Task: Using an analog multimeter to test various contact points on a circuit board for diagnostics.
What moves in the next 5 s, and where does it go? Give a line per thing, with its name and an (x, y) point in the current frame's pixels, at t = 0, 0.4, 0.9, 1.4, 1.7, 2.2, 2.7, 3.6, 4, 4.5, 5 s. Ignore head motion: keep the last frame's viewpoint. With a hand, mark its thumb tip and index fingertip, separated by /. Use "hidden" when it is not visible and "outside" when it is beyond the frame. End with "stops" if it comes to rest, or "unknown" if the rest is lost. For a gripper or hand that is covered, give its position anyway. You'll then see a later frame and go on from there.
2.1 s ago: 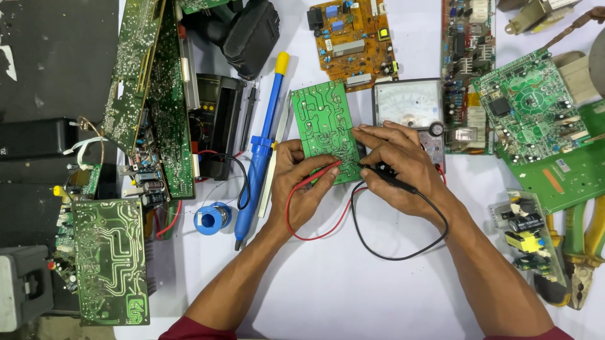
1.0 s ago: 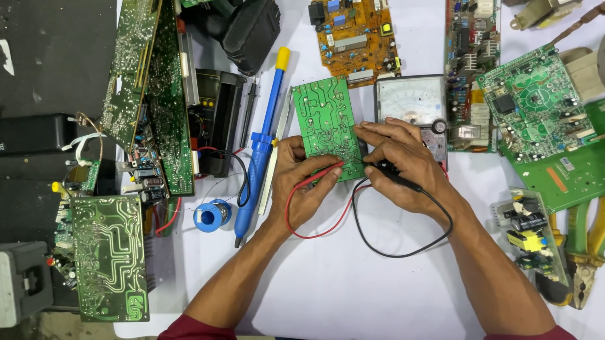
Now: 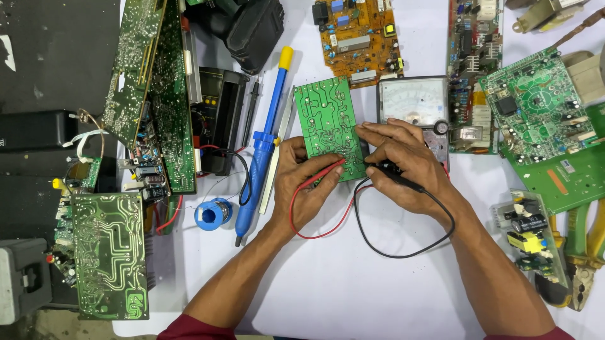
black multimeter probe: (397, 178) (394, 178) (394, 178) (397, 176) (395, 176) (392, 176) (384, 176) stops
right hand: (365, 168)/(367, 164) (361, 167)/(364, 162) (365, 165)/(369, 162) (367, 163)/(371, 160) (366, 163)/(369, 161) (364, 161)/(367, 159) (356, 159)/(360, 156) (354, 162)/(355, 158) (354, 163)/(354, 157) (355, 159)/(357, 154) (356, 156)/(359, 154)

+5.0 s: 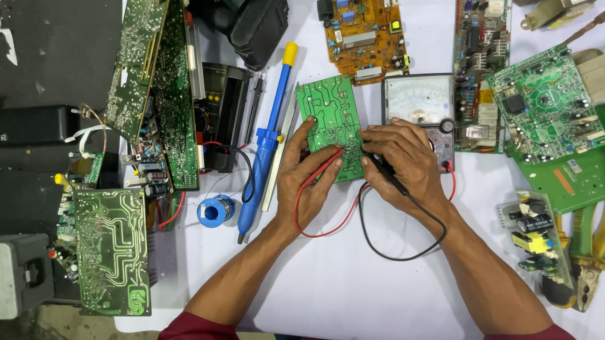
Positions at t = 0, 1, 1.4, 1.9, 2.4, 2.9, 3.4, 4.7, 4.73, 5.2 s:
small green circuit board: (333, 128) (333, 129) (332, 129) (331, 131) (337, 132) (344, 133) stops
red multimeter probe: (323, 167) (326, 163) (321, 167) (311, 165) (317, 165) (326, 170) (322, 176) (376, 330) (371, 309) (290, 178)
black multimeter probe: (388, 175) (385, 173) (383, 175) (377, 180) (371, 179) (371, 183) (368, 180) (370, 183) (366, 181) (369, 186)
left hand: (339, 161)/(339, 147) (341, 156)/(341, 141) (338, 159)/(339, 146) (328, 160)/(329, 149) (335, 160)/(336, 149) (345, 166)/(349, 155) (337, 163)/(335, 149) (409, 303)/(452, 277) (397, 282)/(426, 247) (300, 151)/(317, 144)
right hand: (359, 155)/(362, 152) (358, 153)/(362, 148) (355, 157)/(359, 153) (352, 160)/(354, 153) (349, 161)/(351, 153) (352, 163)/(355, 156) (351, 164)/(352, 154) (351, 164)/(352, 151) (352, 165)/(352, 152) (351, 169)/(352, 158)

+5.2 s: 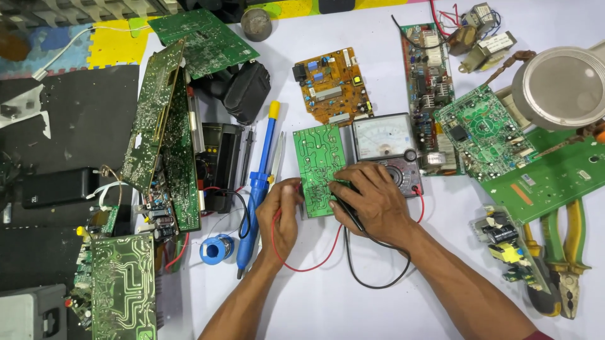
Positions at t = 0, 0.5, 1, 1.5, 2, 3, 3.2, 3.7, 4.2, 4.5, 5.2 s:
red multimeter probe: (280, 212) (293, 201) stops
left hand: (286, 187)/(301, 180) (309, 190)/(311, 175) (314, 190)/(312, 180) (310, 188)/(308, 181) (307, 186)/(307, 179) (312, 192)/(313, 183) stops

